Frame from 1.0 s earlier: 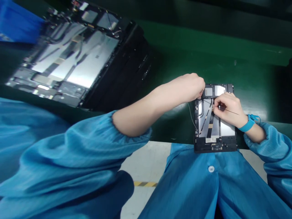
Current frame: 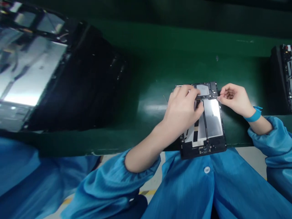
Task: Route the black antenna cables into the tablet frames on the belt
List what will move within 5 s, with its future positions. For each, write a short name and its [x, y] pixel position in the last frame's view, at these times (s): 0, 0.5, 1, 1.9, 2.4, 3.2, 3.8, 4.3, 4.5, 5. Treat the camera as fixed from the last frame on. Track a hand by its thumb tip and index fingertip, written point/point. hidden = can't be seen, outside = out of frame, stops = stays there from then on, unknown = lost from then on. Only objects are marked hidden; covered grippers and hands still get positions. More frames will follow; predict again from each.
open black tablet frame: [202, 120] [200, 121] [201, 122] [202, 121] [202, 121] [205, 127] [200, 120] stops
thin grey antenna cable: [176, 122] [176, 122] [176, 122] [176, 122] [176, 122] [170, 114] [178, 122] [176, 121] [175, 120] [175, 119]
left hand: [198, 101]/[200, 98] [209, 96]/[211, 98] [214, 96]/[215, 96] [207, 94]/[209, 97] [208, 94]/[208, 97] [166, 118]/[172, 119] [177, 135]/[172, 117] [178, 136]/[171, 117] [179, 136]/[172, 117] [178, 129]/[171, 116]
right hand: [218, 99]/[221, 96] [218, 99]/[223, 96] [212, 95]/[221, 91] [211, 98]/[215, 93] [213, 97]/[216, 94] [179, 124]/[178, 120] [183, 119]/[181, 126] [182, 117]/[180, 123] [179, 116]/[179, 122] [178, 114]/[178, 119]

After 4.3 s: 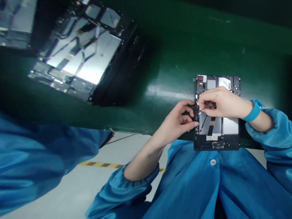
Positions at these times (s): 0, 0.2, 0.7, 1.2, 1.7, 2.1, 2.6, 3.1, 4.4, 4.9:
open black tablet frame: [217, 113] [217, 113] [217, 113] [216, 113] [216, 113] [216, 113] [216, 113] [219, 114] [78, 47] [78, 47]
thin grey antenna cable: [200, 110] [198, 109] [198, 108] [197, 107] [197, 101] [197, 98] [198, 93] hidden hidden hidden
left hand: [199, 124]/[193, 106] [200, 124]/[194, 106] [200, 118]/[194, 105] [199, 113]/[193, 106] [196, 108]/[190, 101] [194, 105]/[189, 94] [200, 93]/[190, 87] [202, 94]/[197, 90] [181, 78]/[190, 67] [212, 90]/[217, 71]
right hand: [205, 107]/[204, 112] [202, 106]/[201, 111] [201, 104]/[201, 109] [201, 103]/[200, 107] [201, 96]/[198, 98] [203, 88]/[198, 87] [206, 88]/[200, 86] [230, 98]/[237, 79] unknown

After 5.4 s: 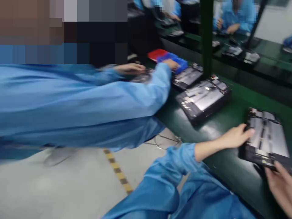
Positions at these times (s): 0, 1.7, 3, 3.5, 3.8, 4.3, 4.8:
open black tablet frame: [266, 139] [262, 175] [262, 167] [262, 167] [262, 168] [262, 166] [259, 165]
black antenna cable: hidden hidden [264, 157] [266, 159] [266, 147] [268, 148] [274, 152]
thin grey antenna cable: hidden [242, 147] [244, 154] [244, 154] [244, 154] hidden hidden
left hand: [253, 133]/[245, 127] [239, 156]/[239, 156] [246, 143]/[245, 140] [247, 137]/[246, 139] [253, 141]/[252, 142] [255, 154]/[254, 154] [271, 148]/[269, 151]
right hand: [274, 168]/[270, 168] [263, 132]/[265, 137] [264, 156]/[262, 159] [268, 158]/[266, 161] [276, 149]/[277, 150] [277, 158]/[279, 158] [278, 154]/[286, 155]

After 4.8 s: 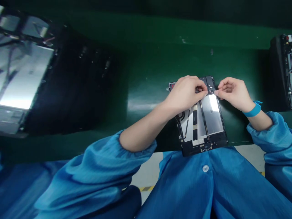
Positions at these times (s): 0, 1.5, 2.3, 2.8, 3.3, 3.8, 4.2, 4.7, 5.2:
open black tablet frame: [199, 116] [196, 118] [197, 119] [196, 118] [198, 118] [187, 123] [192, 120] [191, 119] [198, 115]
black antenna cable: [209, 93] [210, 91] [210, 91] [210, 90] [205, 92] [191, 95] hidden hidden hidden
thin grey antenna cable: hidden hidden hidden hidden hidden [176, 107] [176, 110] [180, 120] [178, 115]
left hand: [205, 92]/[206, 95] [204, 90]/[207, 92] [204, 89]/[207, 93] [204, 89]/[207, 92] [184, 84]/[186, 77] [175, 103]/[177, 107] [175, 104]/[176, 105] [184, 130]/[179, 116] [183, 127]/[176, 119]
right hand: [211, 94]/[220, 90] [208, 93]/[214, 88] [210, 92]/[214, 88] [210, 93]/[215, 88] [211, 90]/[215, 86] [201, 98]/[199, 97] [181, 111]/[181, 110] [187, 117]/[187, 121] [178, 111]/[180, 117]

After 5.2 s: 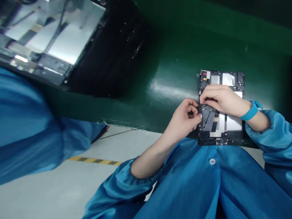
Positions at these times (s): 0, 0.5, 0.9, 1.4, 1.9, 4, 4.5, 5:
open black tablet frame: [221, 109] [220, 110] [221, 110] [217, 109] [220, 108] [42, 17] stops
thin grey antenna cable: [201, 105] [200, 105] [201, 100] [198, 98] [201, 94] hidden hidden hidden
left hand: [203, 117]/[197, 108] [203, 110]/[196, 105] [202, 111]/[195, 102] [200, 105]/[193, 96] [202, 94]/[194, 81] [157, 19]/[159, 19] outside/[286, 92] outside
right hand: [202, 100]/[201, 106] [203, 99]/[199, 106] [203, 93]/[200, 99] [201, 92]/[196, 94] [204, 82]/[200, 77] unknown

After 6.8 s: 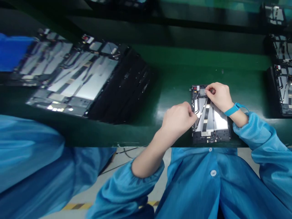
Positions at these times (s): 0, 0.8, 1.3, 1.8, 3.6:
open black tablet frame: [210, 114] [209, 114] [208, 113] [206, 111] [206, 109]
black antenna cable: [206, 92] [206, 98] [206, 97] [206, 103] [210, 98]
thin grey antenna cable: [194, 117] [187, 115] stops
left hand: [189, 114]/[190, 114] [194, 101]/[192, 98] stops
right hand: [208, 91]/[205, 91] [210, 97]/[207, 100] [210, 96]/[206, 99] [211, 104]/[208, 107] [219, 98]/[218, 97]

